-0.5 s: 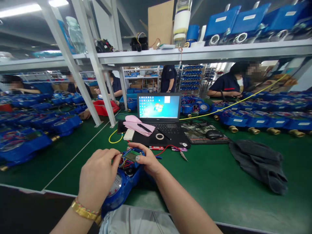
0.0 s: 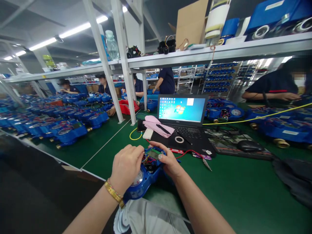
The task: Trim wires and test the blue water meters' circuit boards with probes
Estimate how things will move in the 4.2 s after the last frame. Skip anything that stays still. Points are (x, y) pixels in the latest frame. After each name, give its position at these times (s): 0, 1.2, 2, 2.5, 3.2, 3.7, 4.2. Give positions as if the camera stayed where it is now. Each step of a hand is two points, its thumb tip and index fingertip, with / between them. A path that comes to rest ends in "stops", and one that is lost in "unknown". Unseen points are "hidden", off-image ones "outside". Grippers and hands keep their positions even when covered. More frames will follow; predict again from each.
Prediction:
blue-handled cutting pliers: (178, 158) (178, 158) (178, 158) (178, 158) (187, 173) (157, 202) (153, 194)
left hand: (142, 152)/(142, 157) (135, 159)/(137, 159) (139, 162)/(140, 164) (138, 158)/(138, 163) stops
right hand: (158, 158)/(151, 143) (158, 156)/(151, 143) (157, 154)/(150, 143) (171, 173)/(174, 159) (191, 176)/(186, 179) (175, 196)/(147, 208) (160, 191)/(145, 201)

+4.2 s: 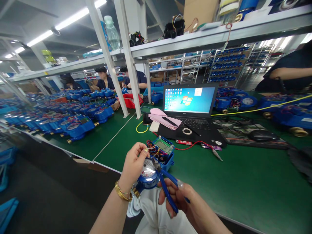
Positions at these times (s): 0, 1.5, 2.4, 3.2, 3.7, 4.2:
blue water meter: (155, 163) (155, 165) (161, 167) (161, 166) (158, 164) (151, 162)
blue-handled cutting pliers: (168, 183) (194, 170) (192, 168) (202, 167) stops
left hand: (148, 149)/(147, 153) (155, 154)/(160, 155) (157, 158)/(159, 161) (156, 156)/(158, 159) (153, 153)/(155, 154) (121, 162)/(114, 151)
right hand: (175, 180)/(159, 189) (206, 184)/(184, 168) (196, 182)/(188, 159) (170, 182)/(172, 157) (165, 187)/(168, 156) (169, 162)/(156, 138)

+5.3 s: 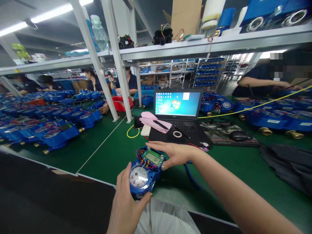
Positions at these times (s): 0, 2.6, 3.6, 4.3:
blue water meter: (145, 170) (129, 137) stops
blue water meter: hidden (88, 164) (81, 167) (82, 167)
blue-handled cutting pliers: (190, 174) (168, 173) (104, 158) (103, 152)
left hand: (144, 188)/(129, 163) (93, 164)/(95, 143) (92, 154)/(93, 155) (91, 156)/(95, 154)
right hand: (164, 171)/(147, 144) (176, 171)/(165, 171) (105, 154)/(109, 159) (103, 151)/(105, 155)

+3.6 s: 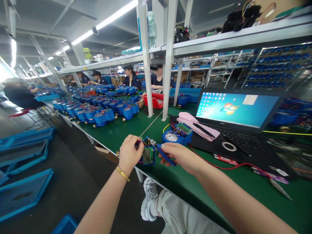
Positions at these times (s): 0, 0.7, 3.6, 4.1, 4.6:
blue water meter: (142, 155) (143, 154) (155, 124) stops
blue water meter: hidden hidden (119, 138) (134, 149) (140, 148)
blue-handled cutting pliers: (161, 151) (159, 145) hidden hidden (214, 192)
left hand: (141, 143)/(141, 144) (140, 144)/(142, 144) (116, 145)/(112, 135) (125, 155)/(128, 138) (141, 135)/(145, 131)
right hand: (158, 147)/(159, 153) (153, 143)/(155, 147) unknown

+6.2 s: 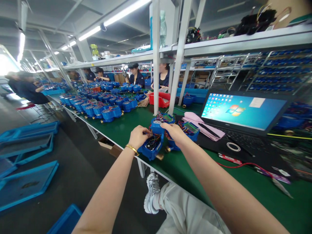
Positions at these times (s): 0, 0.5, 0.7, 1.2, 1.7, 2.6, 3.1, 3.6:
blue water meter: (151, 145) (149, 144) (147, 145) (147, 141) (147, 138) (148, 143) (147, 143) (145, 143)
blue-handled cutting pliers: (166, 129) (164, 129) (161, 133) hidden hidden (157, 134) (157, 141) (157, 140)
left hand: (151, 133)/(148, 133) (144, 125)/(144, 127) (144, 130)/(144, 130) unknown
right hand: (160, 125)/(165, 130) (155, 133)/(161, 128) (153, 139)/(160, 130) unknown

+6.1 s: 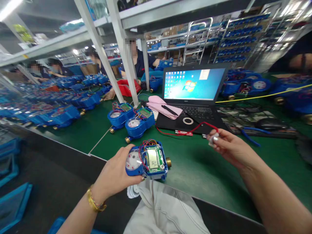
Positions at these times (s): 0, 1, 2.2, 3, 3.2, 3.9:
blue water meter: (147, 161) (181, 160) stops
test probe with red lead: (212, 135) (198, 155) (197, 158) (195, 161) stops
left hand: (140, 176)/(134, 147) (195, 182)/(181, 144) (193, 181)/(180, 146) (185, 176)/(179, 147) stops
right hand: (209, 139)/(211, 136) (195, 163)/(196, 161) (197, 165)/(195, 167) (195, 163)/(197, 171) (198, 164)/(195, 170) (195, 164)/(197, 171)

